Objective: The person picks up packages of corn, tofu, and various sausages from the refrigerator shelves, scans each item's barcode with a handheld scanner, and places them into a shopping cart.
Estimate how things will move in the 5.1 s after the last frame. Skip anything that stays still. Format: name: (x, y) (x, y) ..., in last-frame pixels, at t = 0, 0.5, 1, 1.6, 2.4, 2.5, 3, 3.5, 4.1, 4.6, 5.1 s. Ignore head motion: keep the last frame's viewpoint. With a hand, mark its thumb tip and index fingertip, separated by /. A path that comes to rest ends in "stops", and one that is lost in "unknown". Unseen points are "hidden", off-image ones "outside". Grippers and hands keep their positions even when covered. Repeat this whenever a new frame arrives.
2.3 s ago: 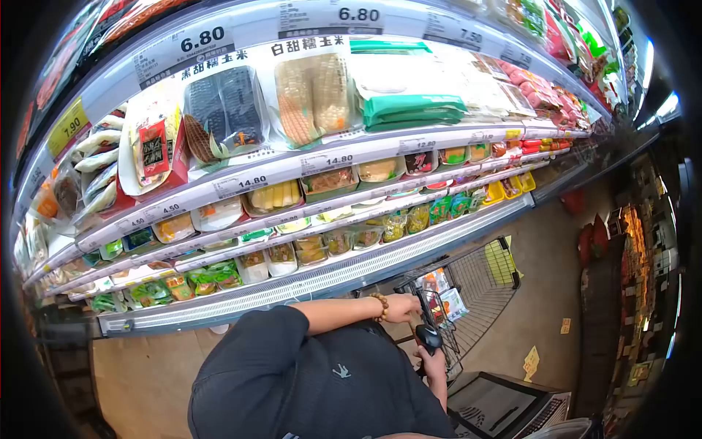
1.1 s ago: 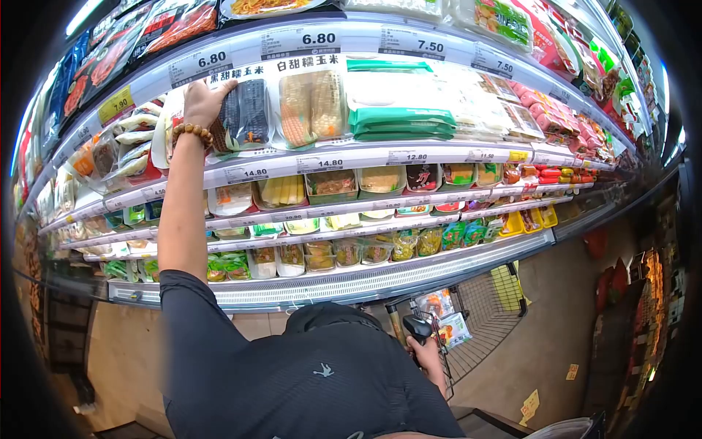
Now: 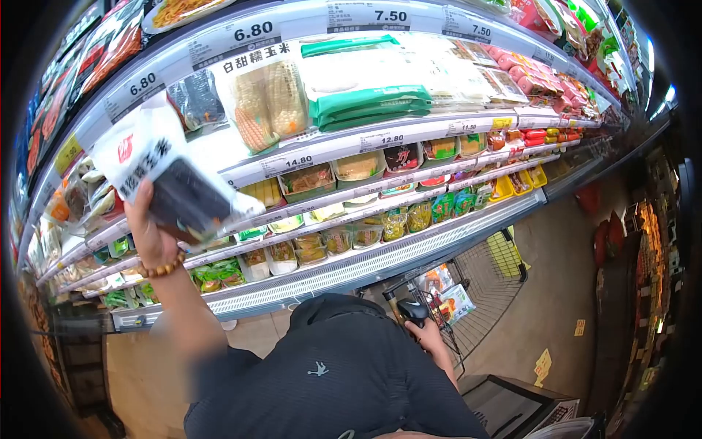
black corn package: (170, 181) (280, 231) (346, 238) (372, 275) (340, 276) (339, 272) (358, 271) (399, 280) (467, 287) (448, 286) (459, 285)
black handheld barcode scanner: (414, 312) (422, 300) (409, 341) (441, 313) (431, 298) (433, 297) (429, 332) (461, 347) (472, 370) (463, 387) (477, 364)
wire shopping cart: (463, 288) (463, 288) (463, 288) (463, 288) (463, 288) (463, 288) (463, 288) (481, 317) (489, 320) (488, 311) (488, 306)
left hand: (142, 184)/(145, 160) (317, 213)/(324, 205) (402, 242)/(396, 247) (428, 273)/(421, 280) (392, 241)/(383, 252) (392, 238)/(384, 252) (407, 242)/(399, 253) (434, 273)/(441, 293) (479, 283)/(475, 290) (459, 287)/(453, 291) (475, 292)/(473, 292)
right hand: (407, 323)/(411, 322) (413, 319)/(415, 314) (394, 363)/(406, 338) (420, 337)/(430, 318) (411, 318)/(417, 308) (414, 317)/(422, 307) (421, 355)/(430, 333) (451, 357)/(445, 358) (467, 375)/(460, 377) (460, 389)/(453, 389) (472, 371)/(467, 372)

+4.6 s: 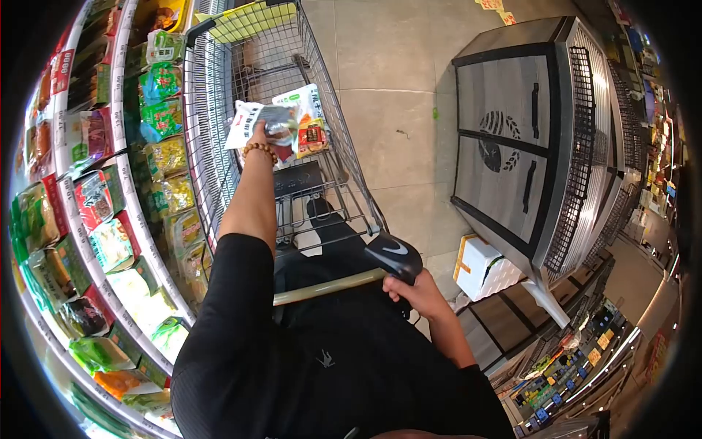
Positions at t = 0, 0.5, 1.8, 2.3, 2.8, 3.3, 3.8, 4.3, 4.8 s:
black corn package: (263, 125) (268, 91) stops
white corn package: hidden hidden outside outside outside (160, 432) (142, 362) (237, 135) (260, 84)
black handheld barcode scanner: (394, 257) (353, 252) (206, 343) (196, 357) (222, 430) (222, 431) (243, 369) (314, 244) (326, 232)
wire shopping cart: (283, 137) (268, 146) (240, 195) (240, 195) (240, 195) (240, 195) (240, 195) (263, 135) (279, 107)
left hand: (263, 119)/(269, 124) (246, 146)/(249, 142) outside outside (160, 432)/(166, 435) (155, 425)/(164, 429) (143, 348)/(151, 345) (233, 141)/(239, 138) (258, 97)/(258, 104)
right hand: (386, 280)/(384, 277) (354, 278)/(354, 276) (223, 357)/(224, 344) (212, 369)/(220, 363) outside/(220, 427) outside/(240, 434) (256, 394)/(260, 379) (318, 272)/(323, 270) (330, 257)/(333, 254)

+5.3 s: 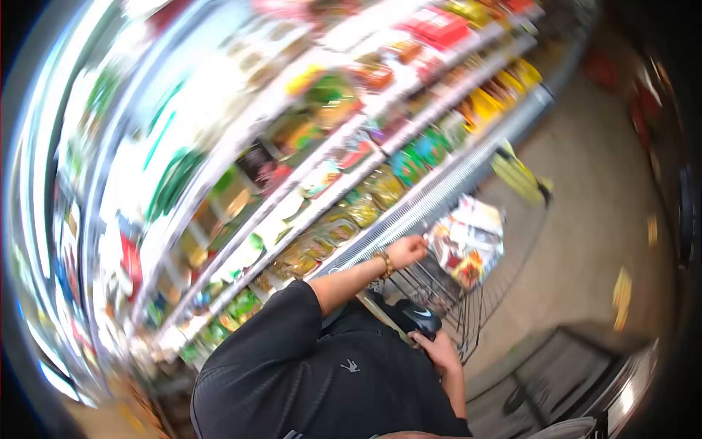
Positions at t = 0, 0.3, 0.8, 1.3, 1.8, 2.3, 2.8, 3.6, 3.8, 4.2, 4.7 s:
green and white tofu pouch: (162, 176) (162, 176) (162, 176) (162, 176) (162, 176) (164, 168) (155, 196) (330, 204) (329, 206) (335, 210) (350, 211)
black handheld barcode scanner: (420, 318) (413, 291) (395, 265) (380, 256) (378, 248) (384, 246) (389, 240) (392, 212) (389, 221) (379, 242) (355, 240)
wire shopping cart: (469, 252) (460, 240) (451, 231) (446, 228) (448, 225) (465, 222) (464, 222) (444, 226) stops
left hand: (422, 252)/(424, 246) (350, 247)/(353, 241) (135, 218)/(138, 214) (144, 192)/(147, 198) (157, 192)/(144, 176) (143, 180)/(141, 174) (138, 237)/(138, 228) (297, 204)/(313, 199) (306, 210)/(322, 195) (331, 224)/(334, 201) (338, 233)/(347, 213)
right hand: (415, 334)/(415, 333) (404, 308)/(405, 305) (388, 284)/(393, 283) (373, 275)/(379, 275) (371, 265)/(377, 262) (381, 266)/(386, 264) (383, 259)/(388, 257) (360, 239)/(386, 205) (358, 247)/(383, 214) (371, 274)/(387, 240) (354, 265)/(368, 246)

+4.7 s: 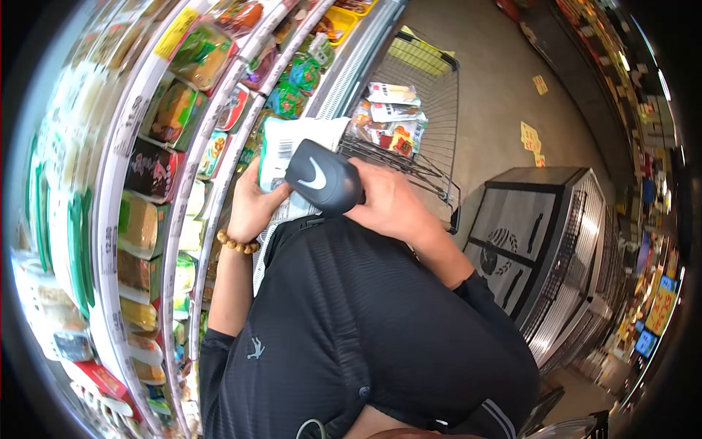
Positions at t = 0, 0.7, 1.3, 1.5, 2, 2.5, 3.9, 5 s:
green and white tofu pouch: (294, 151) (396, 103) (412, 130) (428, 88) stops
white tofu box: (77, 104) (77, 104) (77, 104) (77, 104) (77, 104) (77, 104) outside (375, 41)
black handheld barcode scanner: (325, 177) (441, 187) (443, 193) (444, 191) (442, 150) (390, 109) (358, 18) (438, 87)
wire shopping cart: (404, 123) (440, 112) (442, 115) (438, 111) (416, 96) (422, 75) (428, 76) (428, 76)
left hand: (289, 184)/(285, 158) (403, 103)/(399, 99) (411, 136)/(411, 135) (410, 140)/(408, 138) (365, 70)/(363, 65) (73, 136)/(61, 127) (281, 29)/outside (374, 58)/(369, 17)
right hand: (339, 204)/(342, 176) (438, 199)/(436, 203) (442, 200)/(439, 204) (443, 198)/(441, 204) (440, 163)/(438, 165) (392, 125)/(396, 126) (377, 57)/(356, 23) (438, 103)/(440, 87)

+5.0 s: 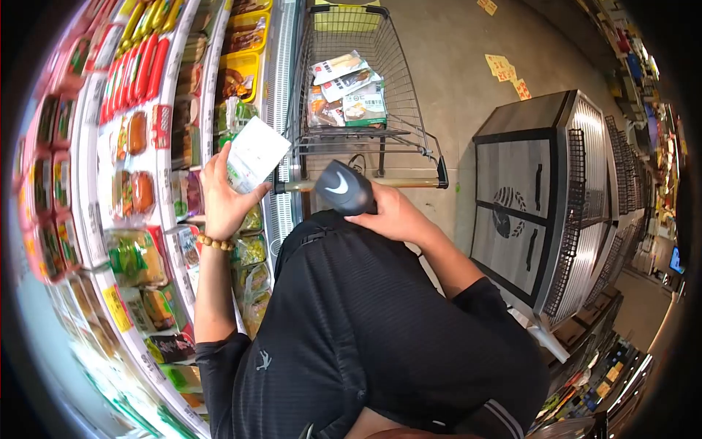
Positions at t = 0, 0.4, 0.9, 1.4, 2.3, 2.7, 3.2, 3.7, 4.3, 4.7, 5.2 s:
white tofu box: (256, 154) (343, 82) (330, 95) (317, 95) stops
clear box of brown tofu: (72, 301) (72, 301) (72, 301) (72, 301) (72, 301) (73, 305) (73, 314) (82, 267) (218, 71) (227, 77) (278, 90)
black handheld barcode scanner: (344, 189) (406, 144) (419, 150) (400, 137) (307, 138) (278, 154) (280, 151) (288, 138) (273, 107) (270, 108) (340, 119)
wire shopping cart: (356, 101) (368, 91) (368, 92) (360, 81) (332, 72) (319, 79) (320, 83) (329, 71) (349, 61) stops
left hand: (263, 189)/(227, 143) (350, 100)/(326, 72) (343, 111)/(314, 92) (322, 99)/(311, 91) (79, 327)/(59, 332) (93, 326)/(62, 318) (94, 336)/(59, 339) (114, 292)/(44, 294) (222, 118)/(189, 51) (231, 124)/(203, 59) (279, 120)/(252, 73)
right hand: (350, 220)/(349, 182) (408, 163)/(409, 149) (422, 162)/(420, 155) (407, 149)/(403, 142) (318, 156)/(315, 151) (294, 172)/(293, 167) (293, 170)/(296, 163) (302, 162)/(306, 146) (280, 149)/(276, 119) (275, 148)/(276, 123) (344, 145)/(346, 125)

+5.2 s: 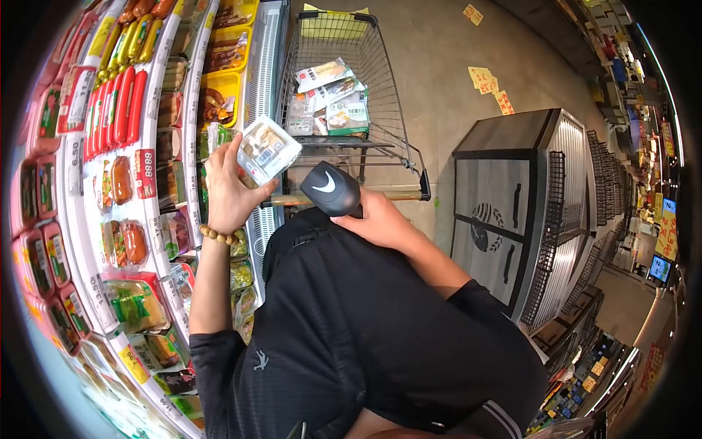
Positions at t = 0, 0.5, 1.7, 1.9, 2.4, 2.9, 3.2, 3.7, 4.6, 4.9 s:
clear box of brown tofu: (267, 150) (332, 113) (302, 95) stops
pink sausage bundle with yellow tape: (33, 261) (33, 261) (33, 261) (33, 261) (33, 261) (31, 262) (31, 262) (137, 184) (263, 116) (278, 110)
black handheld barcode scanner: (331, 189) (398, 160) (335, 135) (320, 138) (289, 147) (279, 156) (291, 144) (294, 135) (306, 129) (328, 116)
wire shopping cart: (342, 108) (369, 85) (335, 82) (328, 79) (313, 89) (315, 86) (325, 82) (325, 82) (338, 73) (338, 73)
left hand: (269, 184)/(239, 134) (342, 122)/(324, 96) (203, 131)/(190, 116) (80, 271)/(57, 268) unknown
right hand: (336, 218)/(337, 193) (402, 179)/(404, 167) (343, 154)/(343, 152) (328, 157)/(334, 152) (298, 167)/(305, 162) (293, 175)/(299, 165) (301, 161)/(305, 156) (305, 157)/(308, 144) (321, 156)/(320, 129) (337, 139)/(339, 118)

